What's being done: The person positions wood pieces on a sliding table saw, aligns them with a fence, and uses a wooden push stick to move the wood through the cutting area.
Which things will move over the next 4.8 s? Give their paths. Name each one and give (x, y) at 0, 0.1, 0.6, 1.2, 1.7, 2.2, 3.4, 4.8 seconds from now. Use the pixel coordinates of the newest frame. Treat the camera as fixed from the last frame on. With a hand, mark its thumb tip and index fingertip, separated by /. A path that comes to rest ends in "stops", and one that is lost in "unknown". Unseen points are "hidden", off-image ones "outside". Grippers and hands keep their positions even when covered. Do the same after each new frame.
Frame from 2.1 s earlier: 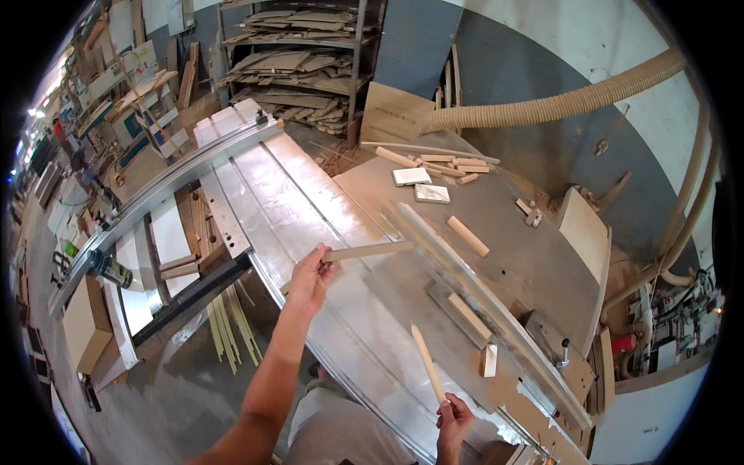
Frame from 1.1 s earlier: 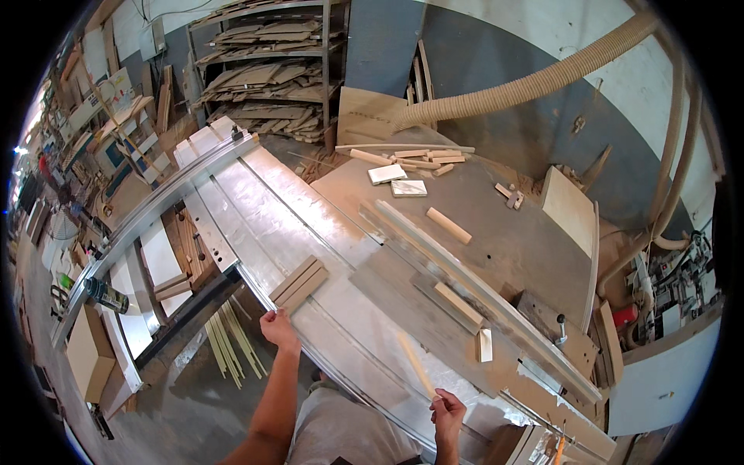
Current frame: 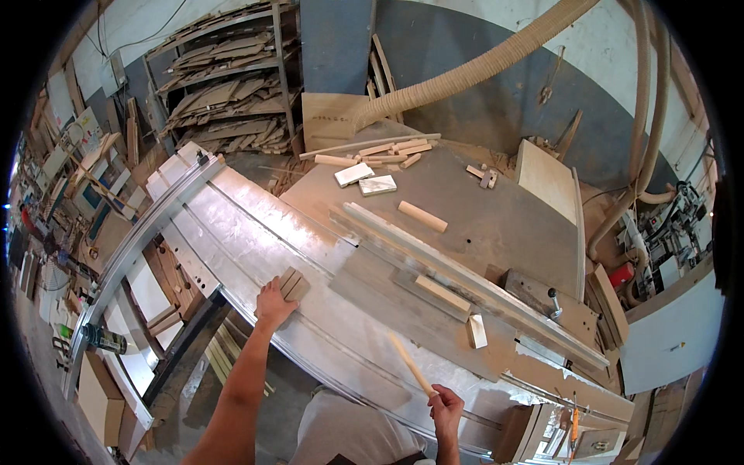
pointed wooden push stick: (413, 366) (413, 365) (414, 364) (419, 364) (414, 363) (414, 364) (419, 360) (428, 373)
left hand: (296, 304)/(277, 279) (295, 304)/(277, 280) (288, 310)/(266, 285) (294, 307)/(273, 281) (296, 306)/(276, 278) (289, 314)/(269, 281) (232, 317)/(243, 308) (273, 288)/(274, 284)
right hand: (432, 394)/(432, 388) (432, 393)/(432, 387) (435, 394)/(434, 388) (439, 394)/(438, 388) (434, 394)/(434, 387) (435, 394)/(435, 386) (439, 391)/(438, 385) (443, 405)/(444, 399)

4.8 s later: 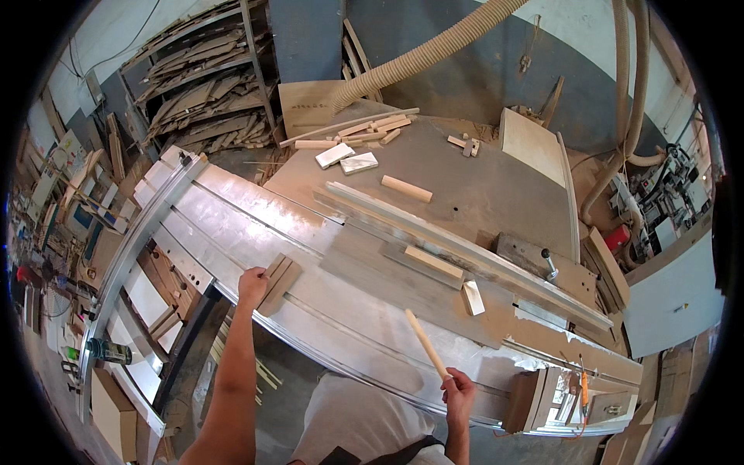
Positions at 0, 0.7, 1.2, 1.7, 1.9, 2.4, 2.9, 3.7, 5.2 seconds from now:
pointed wooden push stick: (428, 345) (428, 343) (427, 342) (530, 334) (556, 359) (535, 368) (494, 288) (519, 328) (532, 298)
brown fibreboard strip: hidden hidden hidden (531, 399) (537, 387) (522, 389) (494, 309) (502, 322) (508, 286)
left hand: (265, 276)/(266, 273) (286, 291)/(263, 262) (282, 290)/(262, 259) (314, 309)/(298, 287) (333, 330)/(324, 320) (335, 329)/(324, 320) (338, 329)/(327, 321) stops
right hand: (447, 377)/(446, 371) (449, 373)/(448, 367) (447, 375)/(446, 368) (493, 384)/(499, 373) (526, 396)/(529, 398) (525, 400)/(532, 399) (495, 320)/(504, 313) (525, 356)/(531, 344) (560, 308)/(556, 300)

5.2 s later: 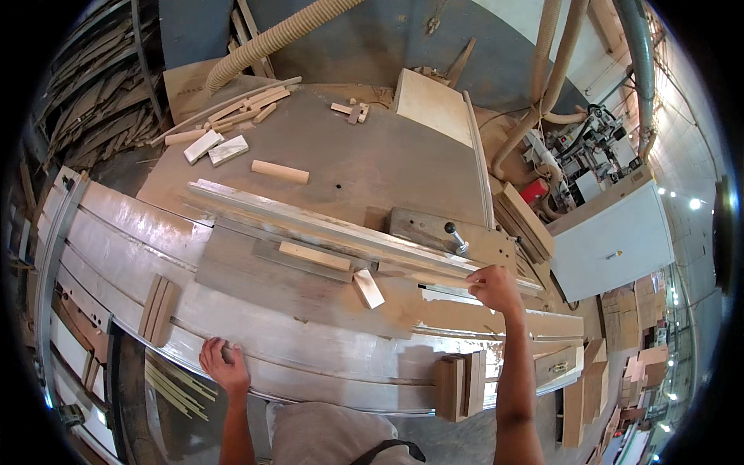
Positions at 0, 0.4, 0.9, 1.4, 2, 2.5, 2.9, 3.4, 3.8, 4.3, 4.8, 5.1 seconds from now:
pointed wooden push stick: (439, 280) (442, 279) (413, 270) (394, 263) (365, 254) (324, 246) (264, 235) (332, 356) (348, 361) (394, 362) (416, 342) (413, 313)
brown fibreboard strip: (407, 272) (402, 272) (369, 261) (340, 251) (311, 244) (276, 238) (227, 220) (233, 229) (209, 241) (336, 273) (392, 279) (396, 273)
left hand: (235, 348)/(224, 343) (235, 349)/(224, 343) (236, 347)/(225, 342) (237, 349)/(225, 342) (239, 349)/(225, 343) (242, 349)/(226, 343) (240, 345)/(224, 340) (218, 236)/(202, 238) (186, 226)/(180, 227) (347, 292)/(354, 270) (403, 288)/(413, 274) (279, 298)/(273, 281)
right hand: (474, 289)/(470, 280) (477, 287)/(474, 278) (448, 275)/(446, 266) (431, 266)/(427, 257) (402, 258)/(398, 248) (363, 251)/(360, 243) (294, 248)/(290, 238) (362, 380)/(360, 367) (376, 385)/(378, 369) (416, 388)/(419, 378) (430, 379)/(434, 370) (426, 348)/(430, 339)

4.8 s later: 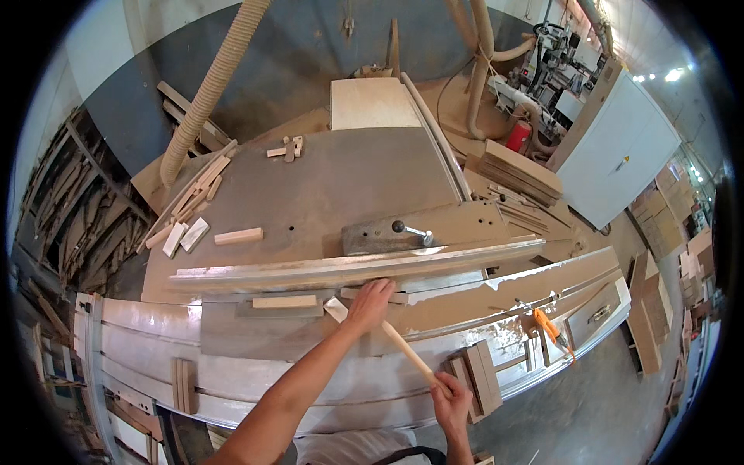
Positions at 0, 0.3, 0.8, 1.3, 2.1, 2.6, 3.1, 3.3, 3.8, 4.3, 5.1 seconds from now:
pointed wooden push stick: (409, 352) (398, 323) (414, 298) (410, 289) (406, 283) (372, 286) (349, 287) (333, 287) (305, 290) (250, 295) (312, 381)
brown fibreboard strip: (372, 295) (373, 289) (373, 289) (371, 288) (362, 288) (330, 290) (306, 291) (292, 291) (265, 292) (221, 294) (220, 295)
left hand: (387, 300)/(393, 283) (276, 345)/(265, 332) (246, 379)/(228, 374) stops
right hand: (434, 386)/(438, 375) (422, 355)/(424, 345) (451, 312)/(450, 302) (447, 290)/(443, 285) (441, 275)/(440, 273) (411, 277)/(408, 274) (383, 279)/(381, 275) (365, 278)/(365, 273) (337, 280)/(336, 275) (276, 293)/(276, 286) (338, 403)/(343, 389)

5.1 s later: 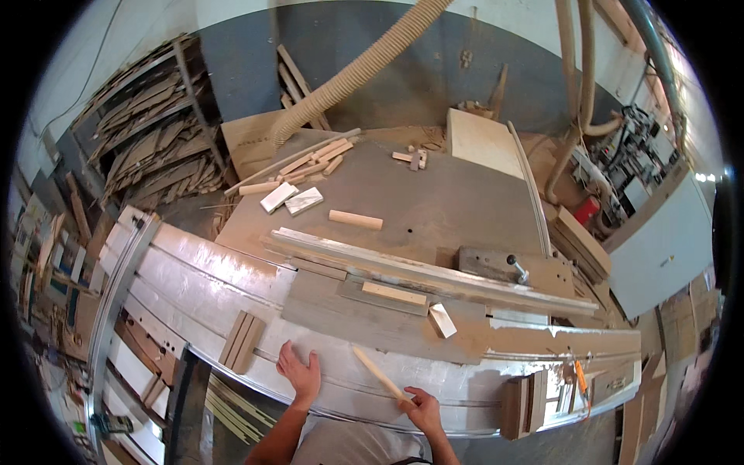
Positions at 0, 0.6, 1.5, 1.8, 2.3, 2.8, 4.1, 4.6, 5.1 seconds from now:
pointed wooden push stick: (380, 374) (377, 383) (385, 377) (385, 378) (386, 385) (394, 381) (536, 382) (546, 376) (547, 366)
brown fibreboard strip: (319, 269) (322, 270) (235, 341) (231, 338) (232, 338) (237, 334) stops
brown fibreboard strip: hidden hidden hidden hidden hidden (523, 407) (528, 397) (537, 394) (539, 382)
left hand: (313, 353)/(290, 341) (298, 262)/(291, 260) (227, 365)/(227, 362) (219, 359)/(220, 356) (223, 358)/(222, 356) (211, 354)/(208, 350) (259, 336)/(247, 308) (257, 334)/(240, 308) unknown
right hand: (401, 401)/(407, 389) (392, 415)/(399, 408) (404, 407)/(406, 400) (405, 410)/(407, 403) (402, 416)/(405, 409) (407, 421)/(404, 414) (529, 408)/(532, 412) (538, 408)/(540, 409) (538, 404)/(539, 402)

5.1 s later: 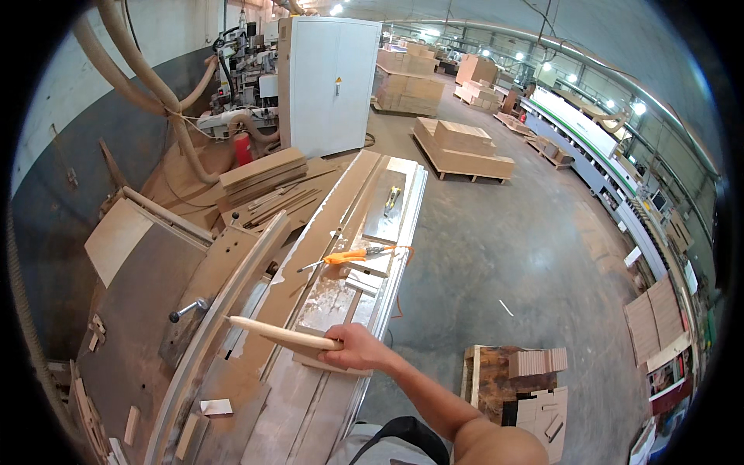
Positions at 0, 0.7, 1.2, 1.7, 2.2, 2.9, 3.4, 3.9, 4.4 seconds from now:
pointed wooden push stick: (282, 334) (266, 406) (276, 410) (290, 411) (223, 365) (249, 357) (228, 342) (216, 343) (206, 346)
brown fibreboard strip: (300, 345) (275, 414) (285, 415) (293, 417) (227, 374) (244, 378) (235, 387) (222, 395) (222, 395)
right hand: (323, 357)/(328, 347) (308, 418)/(312, 409) (308, 416)/(308, 407) (320, 411)/(311, 403) (252, 364)/(242, 354) (280, 352)/(272, 342) (253, 331)/(246, 324) (224, 319)/(213, 316) (207, 315)/(205, 307)

